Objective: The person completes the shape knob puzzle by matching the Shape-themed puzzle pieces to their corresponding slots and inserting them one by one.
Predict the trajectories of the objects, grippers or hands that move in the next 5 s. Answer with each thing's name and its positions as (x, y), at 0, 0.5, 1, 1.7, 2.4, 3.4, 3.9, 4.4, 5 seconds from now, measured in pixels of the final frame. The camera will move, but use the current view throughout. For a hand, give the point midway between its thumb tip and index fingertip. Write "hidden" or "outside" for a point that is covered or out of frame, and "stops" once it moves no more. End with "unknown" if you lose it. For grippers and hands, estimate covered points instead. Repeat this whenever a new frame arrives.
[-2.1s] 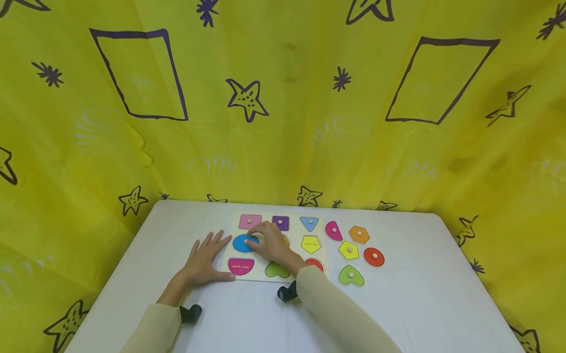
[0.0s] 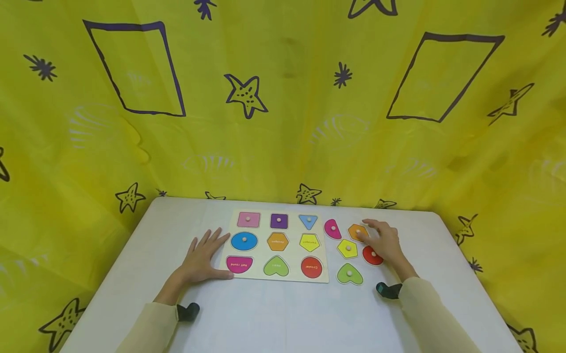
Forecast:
orange hexagon puzzle piece: (357, 231) (357, 232) (357, 232) (357, 232) (355, 219) (325, 214) (304, 222) (289, 229) (279, 239)
right hand: (365, 228) (363, 231) (362, 232) (363, 232) (359, 218) (328, 214) (307, 222) (292, 231) (282, 239)

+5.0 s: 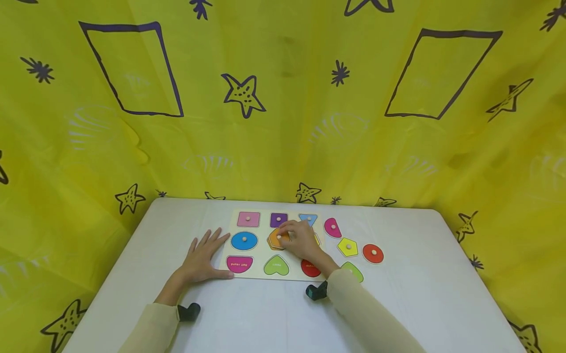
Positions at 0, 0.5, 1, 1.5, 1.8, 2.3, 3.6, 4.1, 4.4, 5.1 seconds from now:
right hand: (282, 239) (280, 242) (280, 242) (281, 239) (293, 228) (322, 221) (352, 248) stops

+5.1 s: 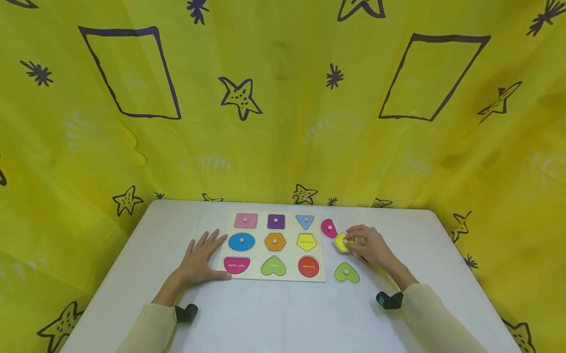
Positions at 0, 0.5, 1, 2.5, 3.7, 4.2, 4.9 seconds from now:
yellow pentagon puzzle piece: (343, 242) (332, 236) (314, 240) (306, 241) stops
right hand: (349, 244) (337, 238) (320, 239) (311, 243) (323, 226) (332, 227) (334, 228)

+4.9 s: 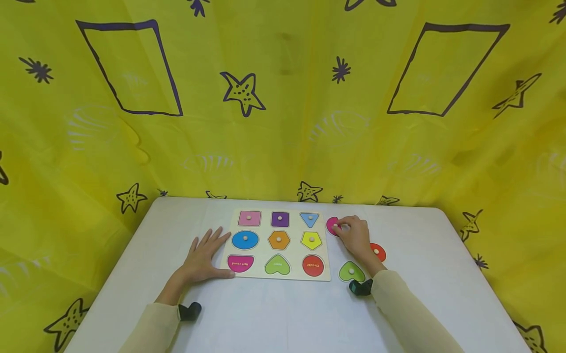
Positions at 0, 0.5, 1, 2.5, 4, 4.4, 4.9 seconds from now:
magenta semicircle puzzle piece: (333, 227) (333, 227) (335, 226) (275, 233) (240, 263) stops
right hand: (339, 226) (339, 227) (339, 224) (278, 232) (242, 262) stops

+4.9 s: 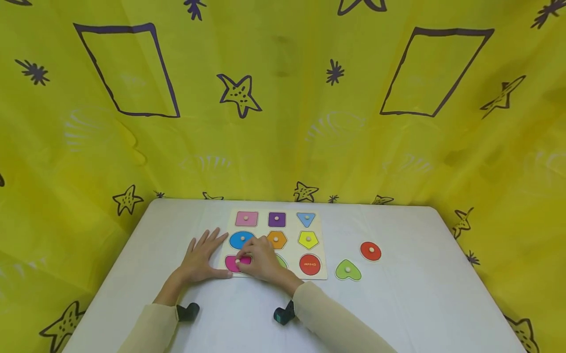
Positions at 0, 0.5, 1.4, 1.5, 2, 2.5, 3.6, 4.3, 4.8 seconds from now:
right hand: (240, 262) (239, 262) (273, 248) (280, 248) (316, 245) (340, 252) (351, 268) stops

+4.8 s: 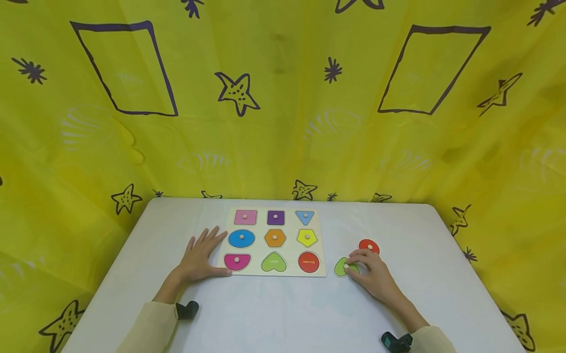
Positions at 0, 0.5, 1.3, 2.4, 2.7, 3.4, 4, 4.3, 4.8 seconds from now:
green heart puzzle piece: (347, 267) (346, 268) (338, 251) (305, 240) (295, 243) (278, 254) (274, 261) stops
right hand: (350, 269) (351, 268) (342, 250) (309, 240) (299, 242) (282, 253) (278, 261) stops

